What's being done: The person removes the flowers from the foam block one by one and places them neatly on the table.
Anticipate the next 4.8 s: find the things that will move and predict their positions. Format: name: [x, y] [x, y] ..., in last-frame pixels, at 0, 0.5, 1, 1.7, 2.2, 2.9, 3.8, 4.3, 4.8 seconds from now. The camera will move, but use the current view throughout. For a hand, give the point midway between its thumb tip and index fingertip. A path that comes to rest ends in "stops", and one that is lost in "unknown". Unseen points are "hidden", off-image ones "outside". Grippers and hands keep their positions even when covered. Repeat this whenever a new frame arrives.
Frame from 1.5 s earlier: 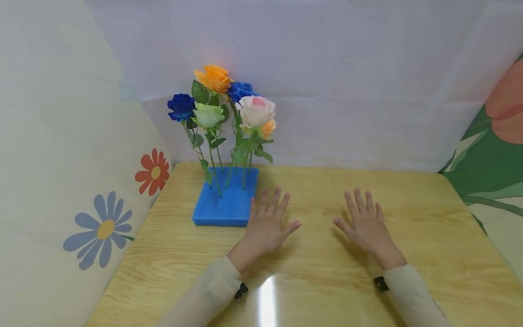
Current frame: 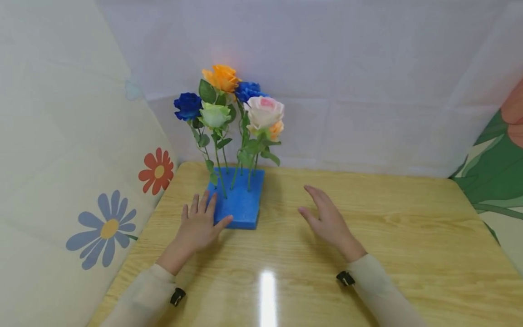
pale green rose: [217, 147] [217, 147] [217, 147] [217, 147] [217, 147] [217, 147] [215, 148] [206, 140] [208, 150]
right hand: [285, 196] [262, 194] [238, 193] [217, 185] [211, 180] [205, 180] [203, 178] [197, 175] [202, 183]

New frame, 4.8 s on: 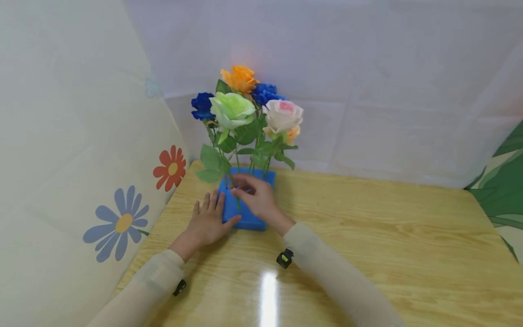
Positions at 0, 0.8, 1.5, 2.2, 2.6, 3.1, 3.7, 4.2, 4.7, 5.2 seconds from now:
pale green rose: [223, 151] [247, 175] [287, 189] [307, 187] [305, 188] [299, 193] [294, 196] [293, 200] [290, 202] [287, 204]
right hand: [216, 183] [238, 208] [266, 221] [283, 215] [283, 212] [279, 211] [274, 211] stops

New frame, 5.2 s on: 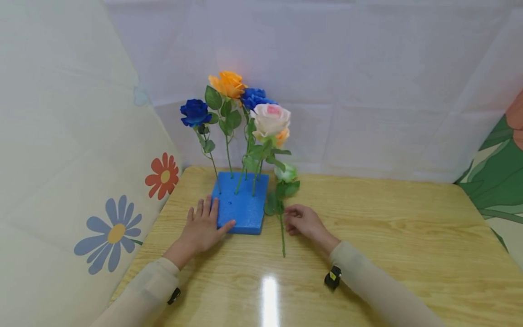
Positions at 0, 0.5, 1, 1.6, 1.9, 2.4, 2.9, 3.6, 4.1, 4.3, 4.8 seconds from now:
white and pink rose: [262, 150] [262, 150] [262, 150] [262, 150] [262, 150] [262, 150] [262, 151] [264, 149] [273, 144] [281, 145] [302, 153]
right hand: [267, 214] [268, 206] [267, 194] [259, 184] [253, 181] [244, 178] [239, 178] [236, 177] [244, 181] [251, 184] [271, 188]

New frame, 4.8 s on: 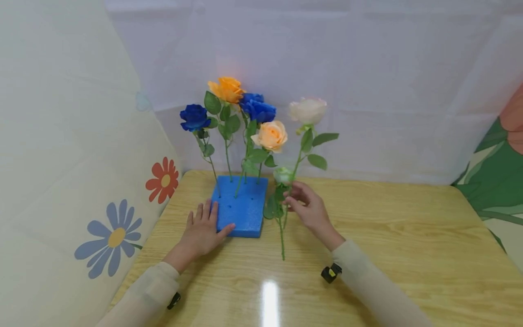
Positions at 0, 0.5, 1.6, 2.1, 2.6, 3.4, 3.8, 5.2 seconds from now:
white and pink rose: [300, 156] [309, 162] [310, 187] [308, 195] [306, 201] [303, 208] [303, 211] [302, 214]
right hand: [269, 191] [279, 193] [288, 209] [286, 214] [285, 218] [284, 223] [285, 224] [272, 207]

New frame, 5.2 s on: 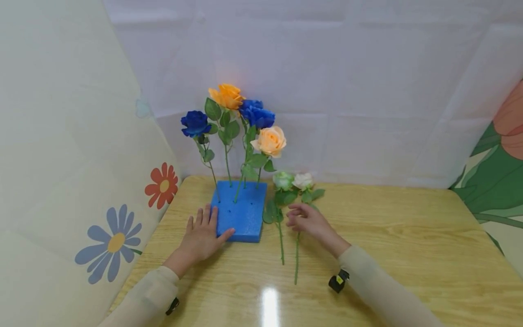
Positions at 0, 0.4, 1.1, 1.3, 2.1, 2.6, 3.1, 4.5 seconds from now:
blue rose: [248, 151] [248, 151] [248, 151] [248, 151] [248, 151] [248, 151] [249, 151] [235, 157]
right hand: [272, 211] [265, 206] [250, 198] [247, 196] [236, 189] [229, 185] [223, 183] [220, 191]

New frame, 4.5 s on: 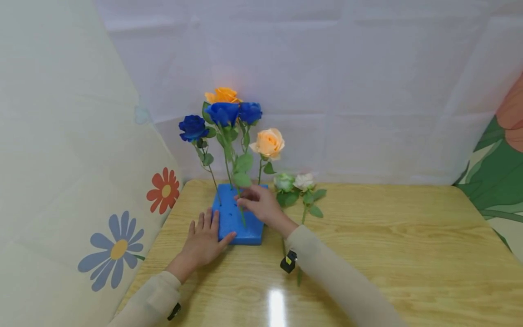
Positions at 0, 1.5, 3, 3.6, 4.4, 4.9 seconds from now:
blue rose: [234, 160] [287, 175] [329, 196] [334, 206] [332, 220] [331, 223]
right hand: [220, 194] [268, 207] [309, 219] [314, 225] [313, 235] [313, 236]

